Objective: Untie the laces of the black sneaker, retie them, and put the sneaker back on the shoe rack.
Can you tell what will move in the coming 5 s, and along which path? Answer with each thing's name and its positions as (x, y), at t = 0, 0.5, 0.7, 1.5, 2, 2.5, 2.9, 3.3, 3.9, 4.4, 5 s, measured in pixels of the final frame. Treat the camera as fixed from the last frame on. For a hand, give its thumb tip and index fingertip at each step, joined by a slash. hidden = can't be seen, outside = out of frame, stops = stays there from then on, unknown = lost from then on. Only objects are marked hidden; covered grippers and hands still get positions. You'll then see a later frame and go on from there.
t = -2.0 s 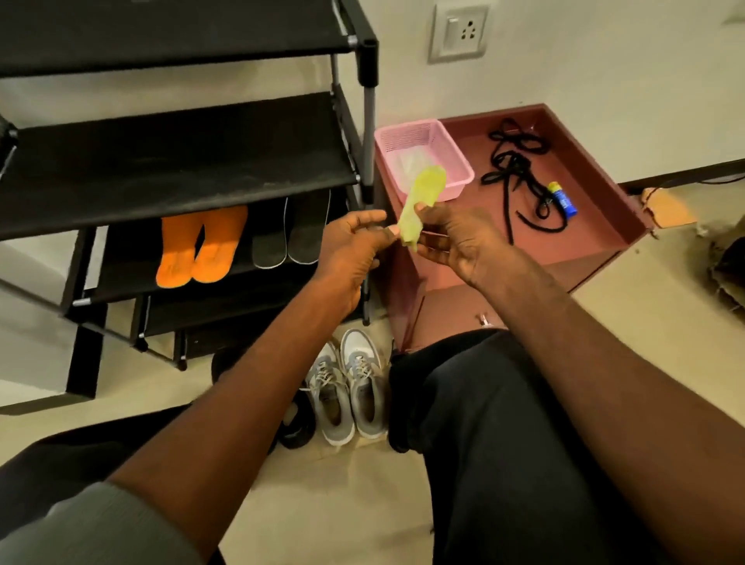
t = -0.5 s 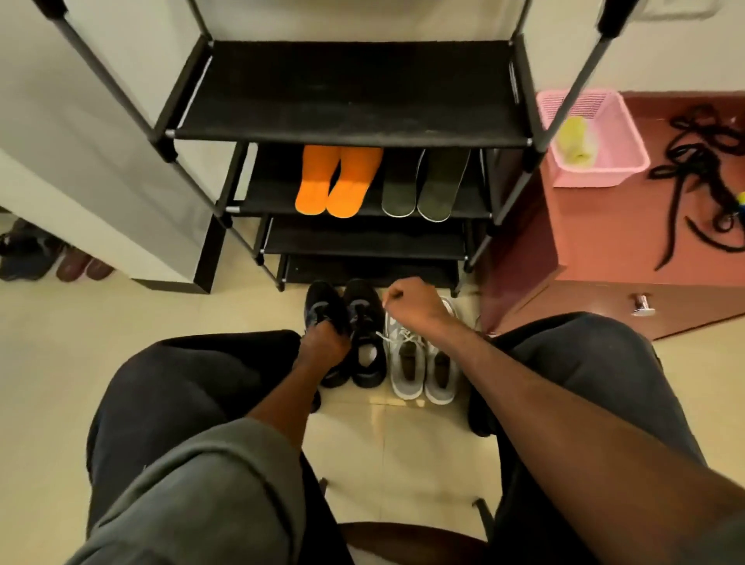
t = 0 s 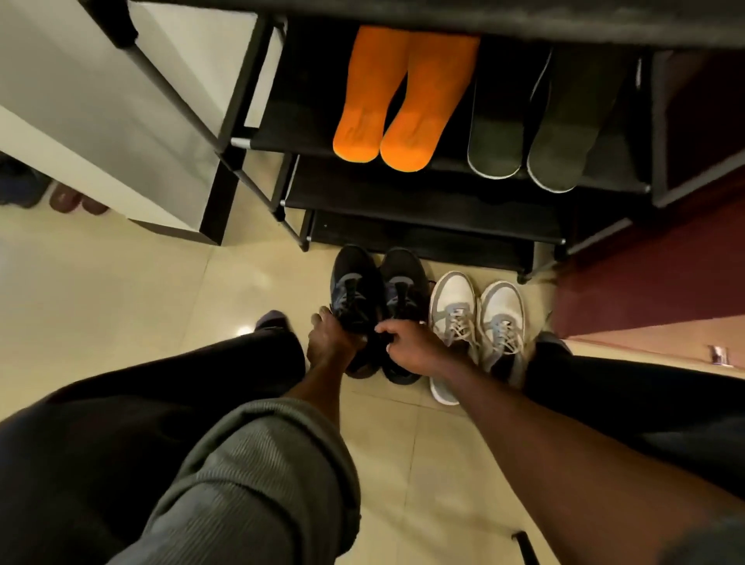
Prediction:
black sneaker: (355, 309) (354, 327) (366, 358) hidden outside outside hidden outside outside outside outside
left hand: (361, 337)/(329, 319) (344, 327)/(337, 323) (360, 332)/(344, 321) (460, 231)/(433, 262) (493, 56)/(466, 23) outside outside outside outside outside outside
right hand: (391, 350)/(375, 330) (374, 333)/(359, 309) (387, 339)/(371, 303) (623, 215)/(652, 149) (589, 48)/outside (578, 24)/outside outside (595, 5)/outside (577, 6)/outside outside outside

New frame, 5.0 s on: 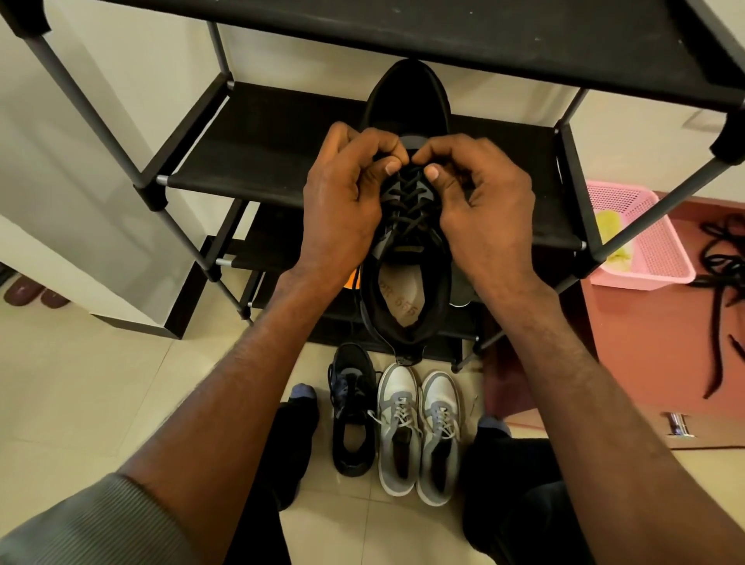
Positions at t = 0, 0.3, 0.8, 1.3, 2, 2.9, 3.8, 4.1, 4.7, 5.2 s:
left hand: (388, 158)/(396, 160) (386, 162)/(393, 157) (384, 181)/(395, 173) (398, 169)/(407, 161) (384, 177)/(388, 164) (390, 176)/(400, 174) (388, 185)/(397, 179) (384, 186)/(394, 175) (381, 180)/(392, 172) (383, 190)/(391, 174)
right hand: (435, 167)/(424, 149) (436, 163)/(427, 152) (450, 172)/(430, 159) (441, 173)/(428, 158) (438, 164)/(430, 163) (433, 187)/(425, 177) (436, 201)/(429, 179) (441, 188)/(431, 178) (433, 195)/(429, 178) (449, 190)/(444, 177)

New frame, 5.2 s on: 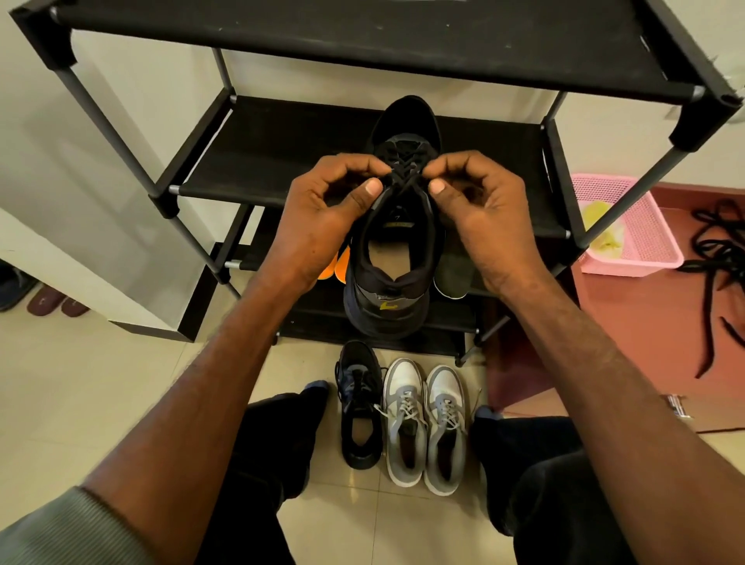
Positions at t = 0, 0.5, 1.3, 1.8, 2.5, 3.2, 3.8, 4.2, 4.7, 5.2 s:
left hand: (374, 189)/(381, 174) (363, 183)/(377, 177) (366, 177)/(376, 172) (363, 185)/(371, 177) (361, 181)/(367, 182) (362, 178)/(369, 181) (343, 175)/(349, 178) (358, 143)/(340, 166) (308, 170)/(295, 201) (307, 149)/(288, 170)
right hand: (435, 187)/(430, 175) (431, 187)/(425, 176) (427, 185)/(424, 172) (445, 191)/(435, 175) (444, 180)/(434, 177) (433, 182)/(430, 178) (451, 170)/(446, 173) (463, 157)/(460, 155) (521, 192)/(531, 196) (529, 165)/(530, 182)

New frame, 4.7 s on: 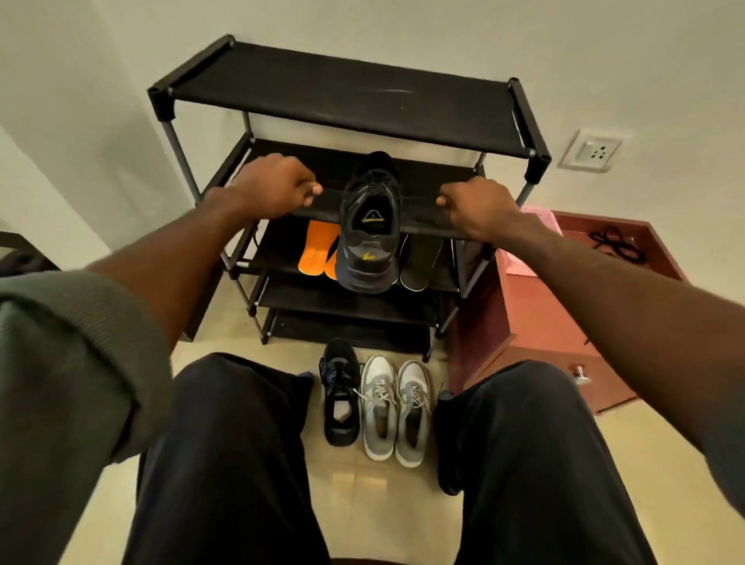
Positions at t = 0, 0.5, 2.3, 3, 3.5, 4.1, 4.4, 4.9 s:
black sneaker: (371, 224) (371, 223) (389, 234) stops
left hand: (317, 186)/(308, 204) (316, 174)/(303, 187) (381, 180)/(391, 190) stops
right hand: (446, 205)/(452, 208) (449, 189)/(453, 200) (458, 22)/(456, 23) (421, 207)/(408, 212) (408, 204)/(397, 198) (402, 210)/(408, 210) (401, 214)/(403, 210) (415, 182)/(410, 186)

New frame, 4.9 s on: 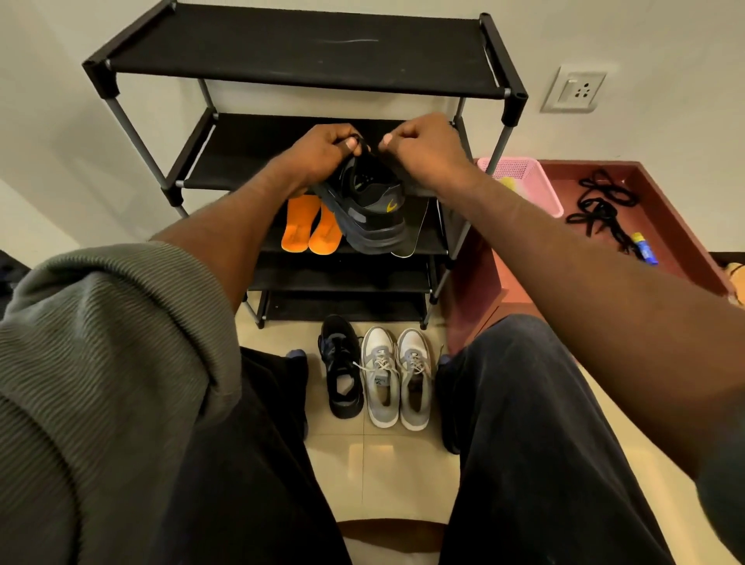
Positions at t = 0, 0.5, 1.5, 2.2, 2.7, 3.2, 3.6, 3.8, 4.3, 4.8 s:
black sneaker: (363, 198) (365, 201) (242, 155) (216, 137) (229, 141) stops
black sneaker: (342, 366) (342, 366) (342, 366) (342, 366) (342, 366) (340, 359) (342, 366) (342, 369) (344, 368) (347, 327)
left hand: (352, 142)/(365, 153) (357, 150)/(364, 149) (210, 194)/(214, 182) (200, 191)/(199, 178) (285, 238)/(289, 226) (351, 368)/(332, 369) (343, 371)/(324, 359) (332, 369)/(325, 367) (337, 341)/(331, 343) (346, 315)/(332, 331)
right hand: (385, 138)/(380, 143) (395, 213)/(389, 186) (246, 156)/(246, 132) (200, 145)/(202, 114) (344, 233)/(335, 218) (365, 374)/(363, 372) (357, 378)/(354, 355) (351, 377)/(351, 357) (358, 353)/(355, 338) (372, 321)/(368, 312)

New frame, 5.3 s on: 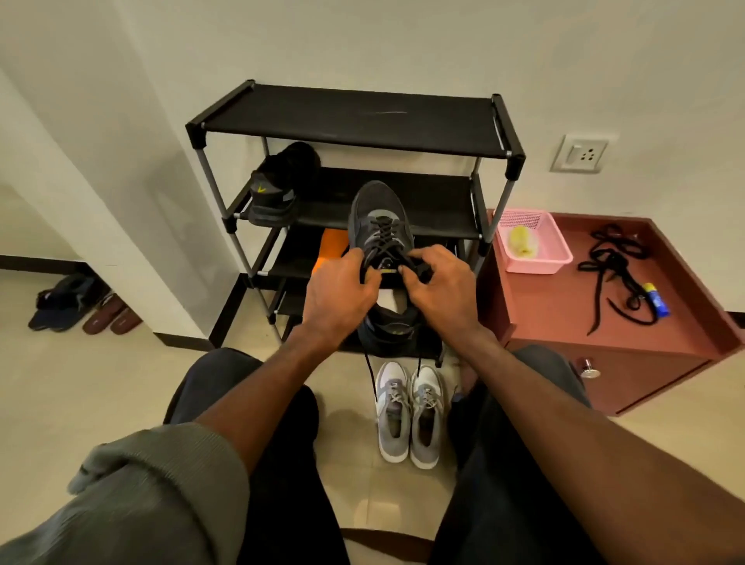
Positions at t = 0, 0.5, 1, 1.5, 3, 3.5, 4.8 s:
black sneaker: (385, 268) (376, 222) (375, 221) (376, 221) (377, 223) stops
left hand: (375, 265)/(367, 273) (359, 229)/(355, 239) (353, 219)/(353, 226) (374, 247)/(364, 194) (367, 193)/(375, 192) (367, 189)/(372, 193) (366, 196)/(372, 191)
right hand: (403, 267)/(410, 256) (383, 232)/(394, 221) (381, 231)/(393, 221) (379, 240)/(392, 226) (389, 195)/(383, 188) (390, 200)/(385, 188) (389, 204)/(387, 196)

